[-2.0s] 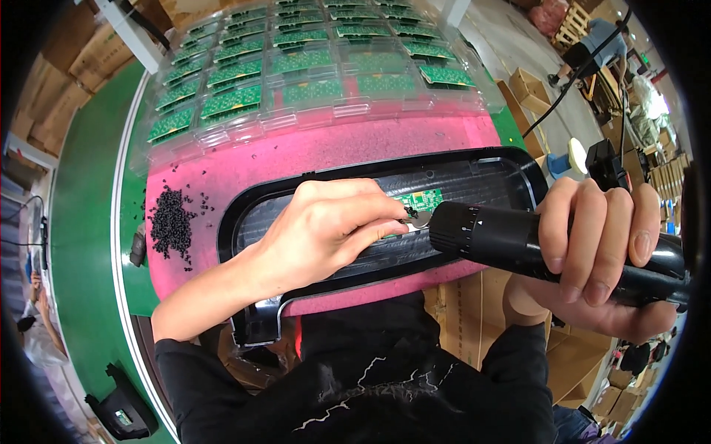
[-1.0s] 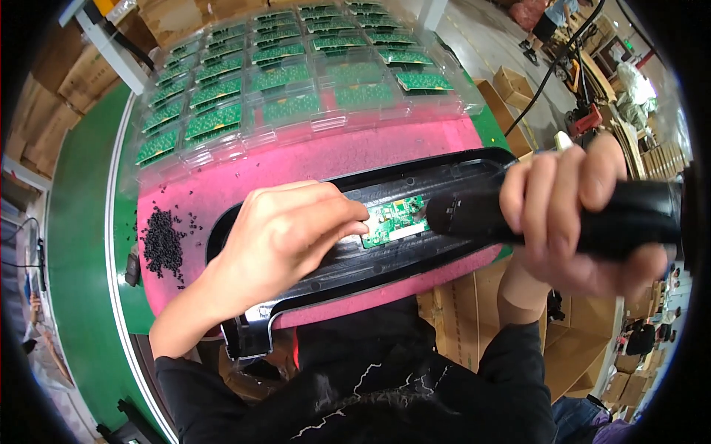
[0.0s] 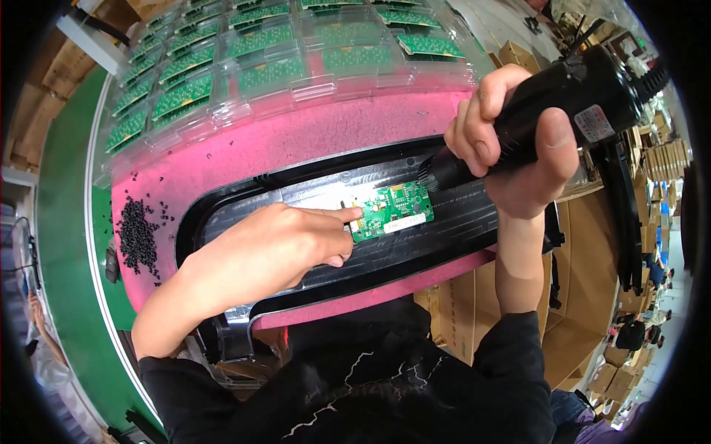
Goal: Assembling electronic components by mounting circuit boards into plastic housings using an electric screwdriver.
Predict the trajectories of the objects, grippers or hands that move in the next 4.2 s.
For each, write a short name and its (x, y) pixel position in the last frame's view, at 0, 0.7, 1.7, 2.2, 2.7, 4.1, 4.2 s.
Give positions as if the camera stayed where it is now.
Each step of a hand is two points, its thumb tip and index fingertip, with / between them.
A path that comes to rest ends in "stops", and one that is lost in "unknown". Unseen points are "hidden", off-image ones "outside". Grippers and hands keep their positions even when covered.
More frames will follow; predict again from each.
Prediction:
black electric screwdriver: (533, 120) (562, 327) (477, 168) (467, 144) (407, 143) (484, 259) (483, 257)
left hand: (334, 261)/(326, 255) (355, 246)/(356, 230) (324, 195)/(338, 173) (323, 203)/(334, 185) (320, 210)/(330, 196) (340, 220)/(332, 206) (340, 224)/(331, 210)

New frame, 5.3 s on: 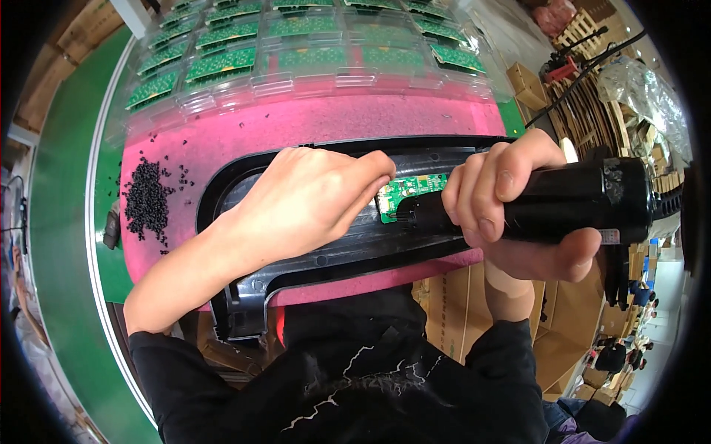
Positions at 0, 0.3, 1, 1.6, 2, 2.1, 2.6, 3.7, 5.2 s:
black electric screwdriver: (531, 205) (525, 195) (532, 225) (538, 175) (465, 145) (461, 147) (433, 135) (411, 130) (412, 130)
left hand: (370, 186)/(377, 172) (366, 177)/(381, 154) (382, 212)/(399, 171) (356, 220)/(372, 192) (345, 225)/(363, 195) (346, 225)/(364, 195) (352, 236)/(366, 194) (362, 177)/(341, 170) (343, 185)/(344, 172)
right hand: (618, 250)/(503, 170) (562, 266)/(451, 174) (653, 316)/(623, 204) (599, 192)/(530, 144) (545, 161)/(535, 160) (546, 164)/(534, 150) (530, 154)/(516, 147) (510, 178)/(493, 162) (488, 184)/(472, 127)

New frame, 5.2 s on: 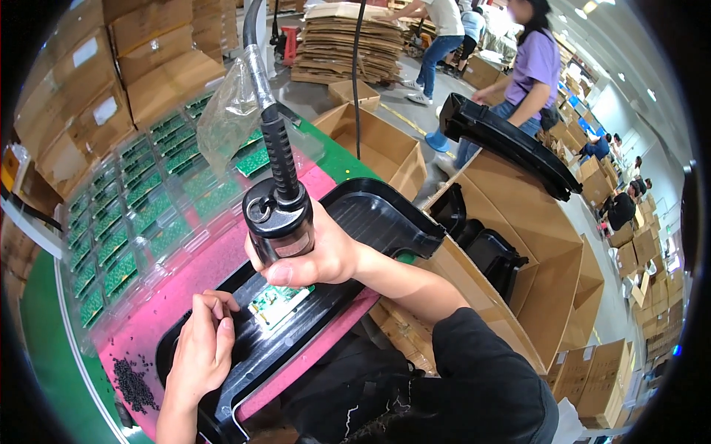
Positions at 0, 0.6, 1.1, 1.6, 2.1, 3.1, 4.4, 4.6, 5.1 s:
black electric screwdriver: (280, 229) (285, 227) (287, 225) (307, 179) (296, 165) (297, 180) stops
black plastic housing: (513, 139) (513, 139) (513, 139) (513, 139) (513, 139) (513, 139) (527, 129) (438, 146) (307, 297)
left hand: (227, 322)/(218, 315) (233, 321)/(222, 314) (236, 321)/(224, 311) (245, 322)/(234, 310) (196, 329)/(183, 305) unknown
right hand: (269, 282)/(252, 242) (261, 278)/(265, 256) (270, 283)/(252, 241) (294, 105)/(278, 135) (318, 136)/(315, 131) (509, 181)/(519, 155) (523, 141)/(527, 134) (480, 197)/(484, 197) (322, 354)/(316, 347)

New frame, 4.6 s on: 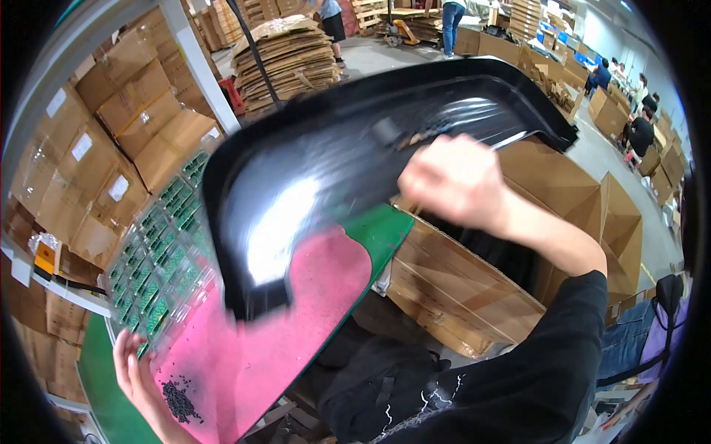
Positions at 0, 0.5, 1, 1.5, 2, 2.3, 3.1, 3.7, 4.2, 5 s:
black plastic housing: (372, 144) (303, 305) (290, 317) (287, 316) (276, 322) stops
green circuit board: (245, 198) (245, 198) (245, 198) (242, 198) (186, 276) (211, 313) (262, 303) (279, 313) (278, 314) (273, 316)
left hand: (127, 354)/(123, 330) (229, 351)/(221, 332) (222, 355)/(221, 341) (220, 359)/(217, 346) (203, 351)/(178, 315) (199, 332)/(169, 304) (250, 335)/(237, 315) (270, 343)/(254, 328) (268, 345)/(253, 329) (186, 344)/(182, 340)
right hand: (417, 182)/(418, 181) (319, 353)/(311, 347) (247, 182)/(231, 178) (261, 201)/(232, 190) (186, 283)/(166, 248) (182, 307)/(186, 302) (295, 294)/(264, 264) (311, 302)/(280, 283) (312, 303)/(280, 284) (293, 287)/(267, 258)

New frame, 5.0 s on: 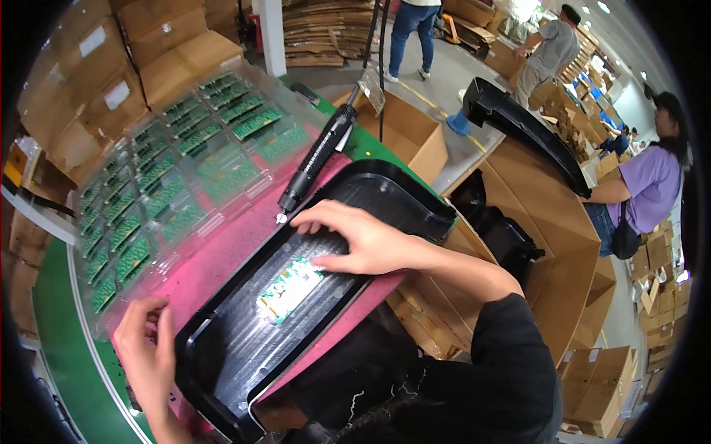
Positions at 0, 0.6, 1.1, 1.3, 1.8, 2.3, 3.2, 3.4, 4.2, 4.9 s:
black electric screwdriver: (319, 158) (311, 160) (271, 154) (261, 153) (265, 175) (347, 188) (320, 264) (316, 262) (324, 189) (301, 196)
small bunch of black screws: hidden hidden hidden hidden (194, 287) (219, 287) (259, 298) (263, 295) hidden hidden
left hand: (167, 312)/(164, 306) (158, 362)/(151, 348) (153, 354)/(150, 346) (152, 355)/(150, 348) (186, 295)/(182, 284) (211, 280)/(209, 272) (250, 302)/(247, 294) (250, 298)/(247, 289) (261, 310)/(258, 298) (266, 323)/(263, 315)
right hand: (319, 261)/(296, 220) (320, 134)/(320, 109) (247, 151)/(259, 122) (233, 158)/(237, 144) (221, 161)/(215, 149) (277, 210)/(260, 163) (459, 223)/(331, 180) (455, 216)/(333, 178) (303, 181)/(284, 175) (263, 211)/(257, 201)

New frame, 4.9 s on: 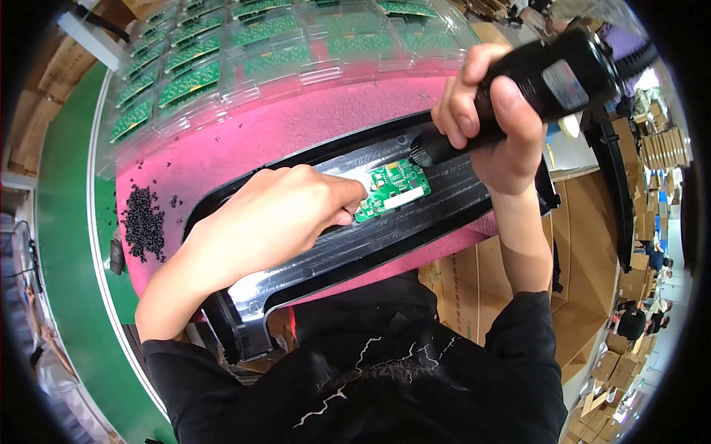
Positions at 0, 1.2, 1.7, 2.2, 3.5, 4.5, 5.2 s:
black electric screwdriver: (517, 100) (490, 126) (433, 99) (498, 176) (479, 143) (493, 169) (462, 189)
left hand: (341, 217)/(340, 206) (319, 149)/(326, 138) (328, 133)/(314, 131) (342, 178)/(338, 160) (345, 154)/(322, 156) (338, 157)/(332, 143) (345, 173)/(335, 159)
right hand: (494, 84)/(459, 70) (545, 110)/(452, 77) (408, 98)/(373, 91) (636, 207)/(551, 116) (393, 195)/(387, 145) (414, 211)/(418, 155) (378, 253)/(371, 183)

